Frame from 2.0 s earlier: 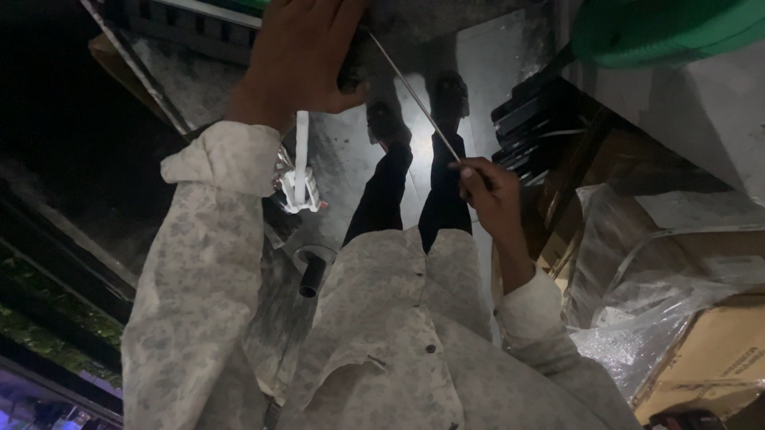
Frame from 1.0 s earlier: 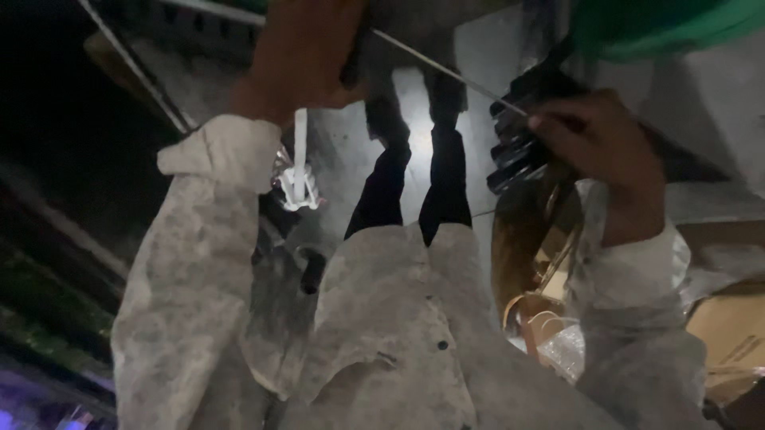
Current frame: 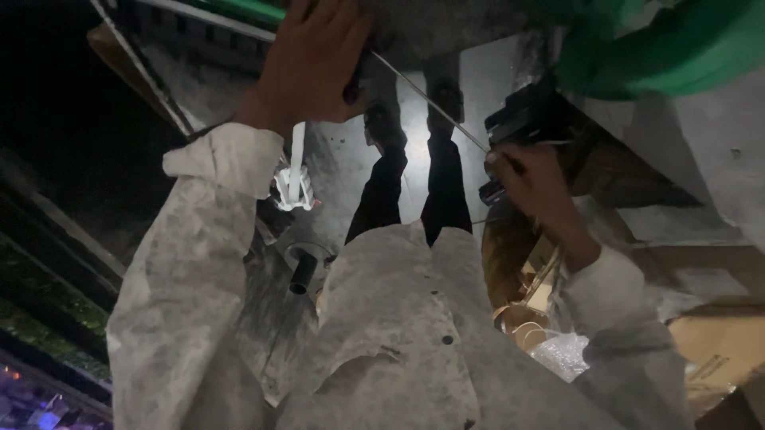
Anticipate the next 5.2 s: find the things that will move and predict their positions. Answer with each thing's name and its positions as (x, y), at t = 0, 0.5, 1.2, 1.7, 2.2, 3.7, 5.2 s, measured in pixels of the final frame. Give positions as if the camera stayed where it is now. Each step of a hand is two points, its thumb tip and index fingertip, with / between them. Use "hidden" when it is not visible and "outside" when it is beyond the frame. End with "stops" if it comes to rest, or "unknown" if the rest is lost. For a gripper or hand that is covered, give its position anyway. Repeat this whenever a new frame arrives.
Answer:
long screwdriver with black and green handle: (457, 125) (461, 118) (463, 129) (471, 182) (463, 196) (550, 186) (539, 109)
black toner cartridge with green drum: (245, 43) (249, 43) (257, 48) (263, 74) (254, 74) (276, 71) (308, 56)
left hand: (364, 87)/(359, 21) (360, 90)/(366, 18) (369, 101)/(376, 24) (360, 116)/(362, 77) (363, 110)/(353, 77) (360, 108)/(379, 72) (434, 79)/(419, 25)
right hand: (493, 161)/(492, 162) (506, 158)/(499, 156) (502, 192)/(488, 166) (507, 238)/(504, 218) (501, 245)/(494, 226) (621, 231)/(601, 212) (573, 177)/(577, 153)

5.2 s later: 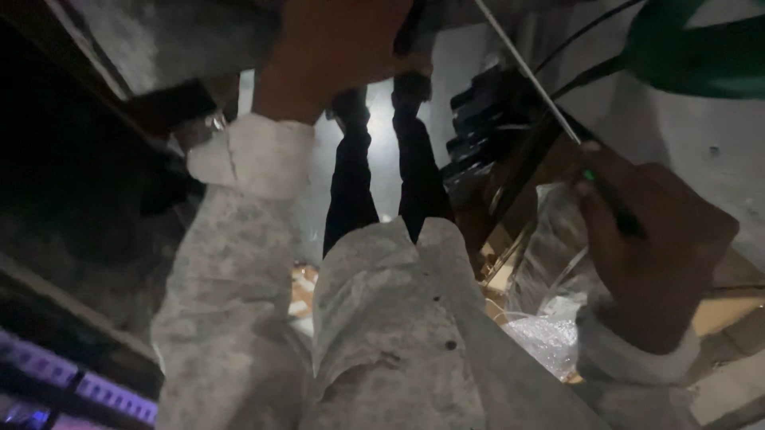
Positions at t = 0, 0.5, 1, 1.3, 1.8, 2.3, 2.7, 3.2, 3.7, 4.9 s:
long screwdriver with black and green handle: (553, 107) (584, 63) (513, 46) (535, 36) (472, 33) (441, 41) (458, 48) (404, 59) (429, 34) (415, 48)
black toner cartridge with green drum: (273, 18) outside outside outside outside outside outside outside outside outside
left hand: (424, 60)/outside outside outside outside outside outside outside outside outside outside
right hand: (584, 184)/(592, 159) (593, 158)/(606, 125) (550, 125)/(550, 89) (584, 111)/(569, 74) (496, 110)/(485, 70) (455, 111)/(442, 72) (468, 110)/(456, 70) (400, 126)/(407, 72) (442, 109)/(441, 64) (421, 116)/(424, 70)

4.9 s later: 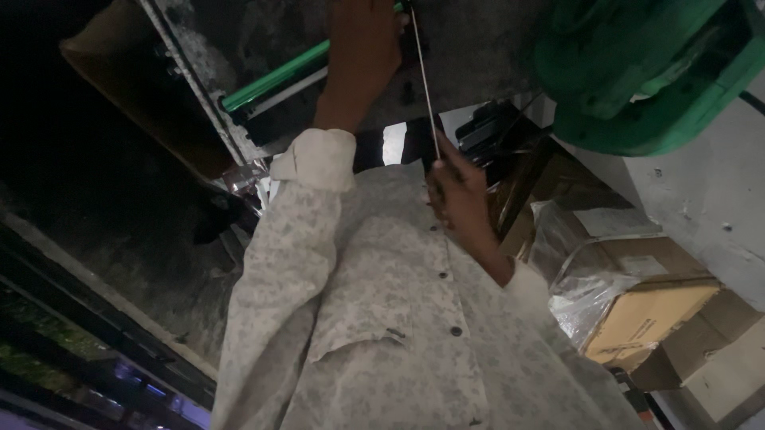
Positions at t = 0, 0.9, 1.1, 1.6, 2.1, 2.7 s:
long screwdriver with black and green handle: (430, 117) (458, 108) (434, 112) (449, 107) (443, 107) (451, 115)
right hand: (437, 165)/(437, 131) (479, 149)/(467, 120) (446, 163)/(442, 128) (467, 153)/(459, 129) (459, 160)/(451, 123) (450, 176)/(447, 151)

